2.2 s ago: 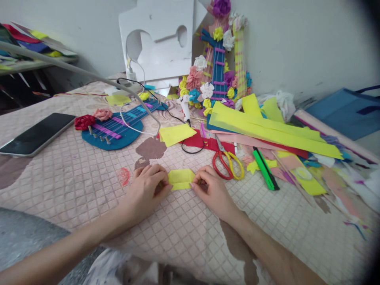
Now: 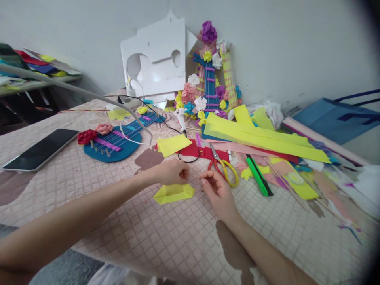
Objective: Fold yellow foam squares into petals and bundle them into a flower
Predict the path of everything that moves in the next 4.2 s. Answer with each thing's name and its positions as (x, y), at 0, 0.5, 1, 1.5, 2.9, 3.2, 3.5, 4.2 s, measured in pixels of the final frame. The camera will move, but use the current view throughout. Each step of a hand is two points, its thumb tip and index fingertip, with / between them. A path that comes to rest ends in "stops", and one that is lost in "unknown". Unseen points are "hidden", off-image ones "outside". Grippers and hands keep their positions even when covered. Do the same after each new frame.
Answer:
yellow foam piece folded into a narrow petal: (174, 193) (171, 180) (183, 182) (184, 188) (183, 186) stops
left hand: (184, 181)/(184, 181) (168, 173)/(175, 168) (168, 196)/(174, 176) (171, 187)/(173, 189) (171, 185)/(170, 187) (171, 187)/(170, 188) (170, 185)/(169, 187) (170, 184)/(169, 187)
right hand: (203, 180)/(201, 178) (203, 185)/(198, 183) (196, 192)/(191, 196) (199, 195)/(196, 197) (198, 191)/(198, 195) stops

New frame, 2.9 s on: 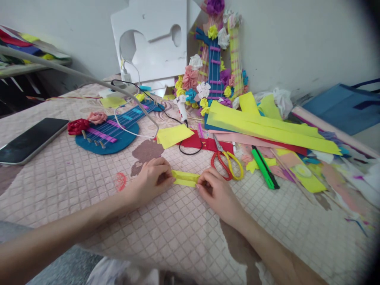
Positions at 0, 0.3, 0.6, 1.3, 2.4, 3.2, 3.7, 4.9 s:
left hand: (172, 178)/(171, 180) (172, 180)/(171, 181) (170, 178)/(170, 180) (171, 177)/(170, 180) (171, 177)/(175, 172) (173, 181)/(179, 180) (178, 183)/(180, 181) (172, 169)/(174, 172)
right hand: (201, 185)/(201, 189) (201, 185)/(200, 188) (200, 184)/(200, 187) (199, 184)/(201, 187) (200, 183)/(196, 178) (198, 185)/(193, 184) (199, 185)/(193, 185) (200, 175)/(198, 177)

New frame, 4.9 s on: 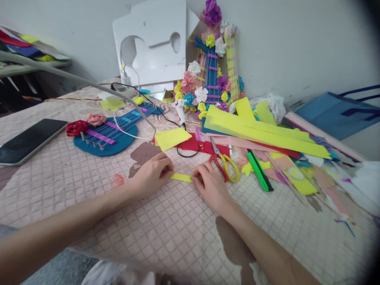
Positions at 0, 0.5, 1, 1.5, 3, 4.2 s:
yellow foam piece folded into a narrow petal: (182, 177) (184, 177) (184, 178) (180, 178) (189, 173) (201, 173)
left hand: (170, 171)/(172, 174) (172, 174)/(172, 175) (172, 175)/(175, 177) (179, 183)/(179, 179) (175, 172)/(174, 171) (192, 174)/(185, 176)
right hand: (197, 177)/(196, 179) (196, 175)/(195, 177) (195, 179)/(195, 181) (196, 178)/(197, 181) (205, 171)/(205, 176) (208, 174)/(210, 176)

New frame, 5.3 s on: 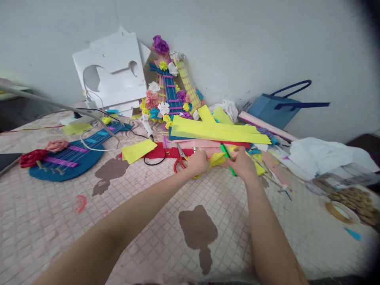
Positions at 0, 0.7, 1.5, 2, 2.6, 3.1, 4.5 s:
yellow foam piece folded into a narrow petal: (216, 160) (209, 164) hidden hidden hidden hidden hidden
yellow foam square: hidden hidden hidden (144, 153) (144, 181) (154, 180) (152, 185)
stack of yellow foam squares: (138, 150) (138, 150) (147, 147) (141, 150) (136, 150) stops
green utility knife: (229, 160) (217, 164) stops
left hand: (209, 163)/(207, 161) (190, 161)/(192, 157) (147, 155)/(144, 157) (124, 152)/(126, 153) (125, 160)/(130, 156) (145, 193)/(148, 189) (141, 193)/(143, 197)
right hand: (228, 159)/(233, 151) (215, 158)/(217, 155) (198, 160)/(195, 161) (144, 173)/(143, 173) (157, 187)/(149, 190) (160, 190)/(157, 192) (166, 193)/(159, 196)

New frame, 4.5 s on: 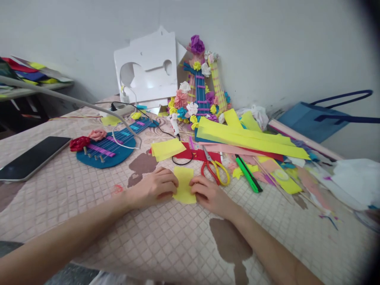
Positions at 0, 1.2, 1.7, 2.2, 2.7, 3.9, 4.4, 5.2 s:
left hand: (174, 192)/(175, 196) (179, 194)/(177, 196) (179, 194)/(176, 194) (175, 193)/(174, 193) (176, 195)/(174, 194) (176, 193)/(175, 192) (176, 192)/(177, 192) (179, 211)/(177, 194)
right hand: (196, 195)/(190, 198) (190, 197)/(191, 199) (191, 195)/(191, 197) (191, 195)/(191, 197) (189, 195)/(190, 196) (189, 194)/(190, 196) (188, 194)/(186, 196) (186, 207)/(186, 196)

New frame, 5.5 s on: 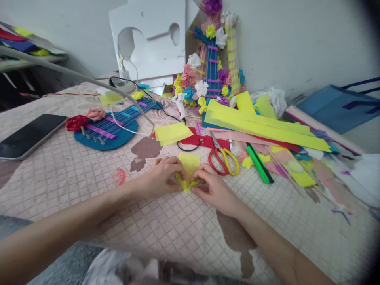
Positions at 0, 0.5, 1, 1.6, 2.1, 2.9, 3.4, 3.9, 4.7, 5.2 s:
left hand: (181, 188)/(184, 181) (180, 182)/(179, 181) (180, 181)/(179, 181) (180, 181)/(182, 181) (181, 180)/(181, 179) (183, 179)/(187, 181) (185, 182)/(188, 184) (184, 181)/(187, 183) (183, 169)/(180, 157) (181, 171)/(187, 163)
right hand: (195, 188)/(193, 184) (195, 185)/(196, 187) (193, 184)/(195, 185) (193, 184)/(192, 184) (191, 192)/(193, 184) (187, 187)/(192, 183) (196, 184)/(194, 179) (197, 182)/(197, 177) (199, 176)/(196, 169) (200, 169)/(200, 153)

